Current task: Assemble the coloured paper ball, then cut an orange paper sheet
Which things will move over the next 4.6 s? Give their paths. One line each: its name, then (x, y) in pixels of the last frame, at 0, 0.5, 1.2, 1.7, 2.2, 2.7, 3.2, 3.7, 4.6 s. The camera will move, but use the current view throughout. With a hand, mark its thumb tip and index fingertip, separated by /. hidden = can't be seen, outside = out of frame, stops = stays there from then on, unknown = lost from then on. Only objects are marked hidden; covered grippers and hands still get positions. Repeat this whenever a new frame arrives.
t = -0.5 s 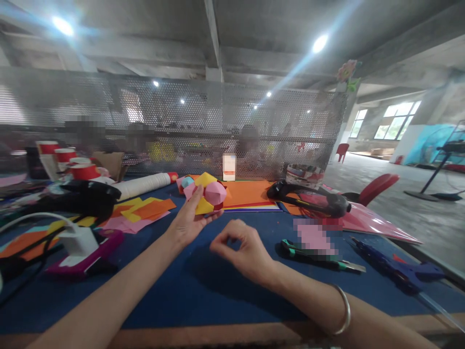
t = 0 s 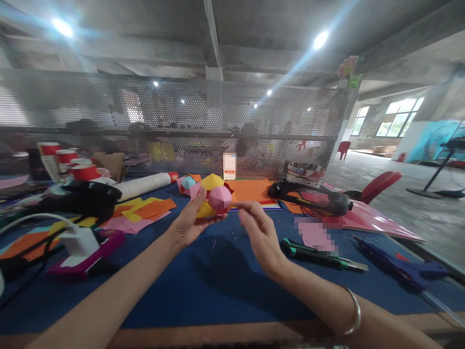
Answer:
pink, yellow and orange paper ball: (211, 196) (228, 214) (237, 215) (235, 220) (235, 222) (235, 222) (231, 220) (217, 213) (216, 204)
left hand: (208, 187)/(216, 190) (234, 225)/(225, 190) (230, 213)/(222, 186) (229, 210)/(229, 195) (229, 211)/(231, 203) (231, 211)/(233, 203) (227, 201)/(229, 199) (210, 192)/(219, 198) (207, 191)/(221, 197)
right hand: (240, 212)/(232, 208) (255, 198)/(238, 206) (244, 200)/(240, 200) unknown

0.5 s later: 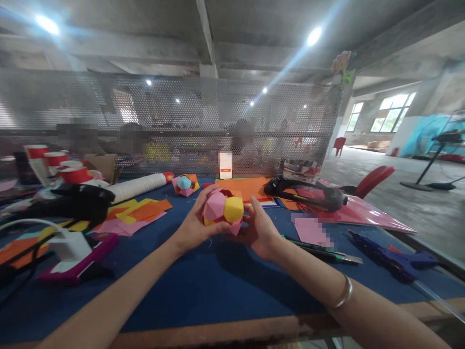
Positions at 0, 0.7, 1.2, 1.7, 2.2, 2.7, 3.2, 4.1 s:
pink, yellow and orange paper ball: (223, 212) (232, 214) (230, 219) (231, 220) (230, 221) (227, 219) (213, 212) (211, 203)
left hand: (229, 223)/(220, 188) (225, 212)/(216, 185) (224, 208)/(224, 194) (224, 209)/(226, 201) (226, 210)/(228, 201) (222, 200)/(224, 198) (205, 191)/(215, 197) (202, 190)/(216, 196)
right hand: (250, 195)/(234, 204) (239, 198)/(236, 198) unknown

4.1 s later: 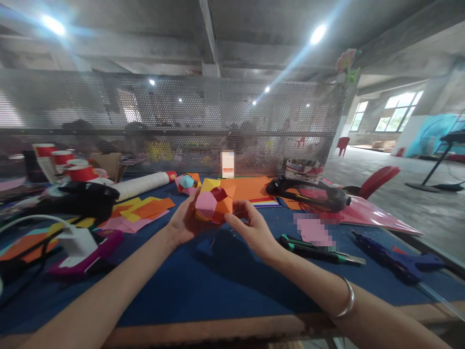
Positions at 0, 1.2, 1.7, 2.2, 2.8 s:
pink, yellow and orange paper ball: (214, 202) (231, 210) (230, 216) stops
left hand: (205, 189)/(219, 195) (230, 202)/(223, 190) (218, 200)/(221, 189) (231, 206)/(226, 195) (232, 207)/(226, 195)

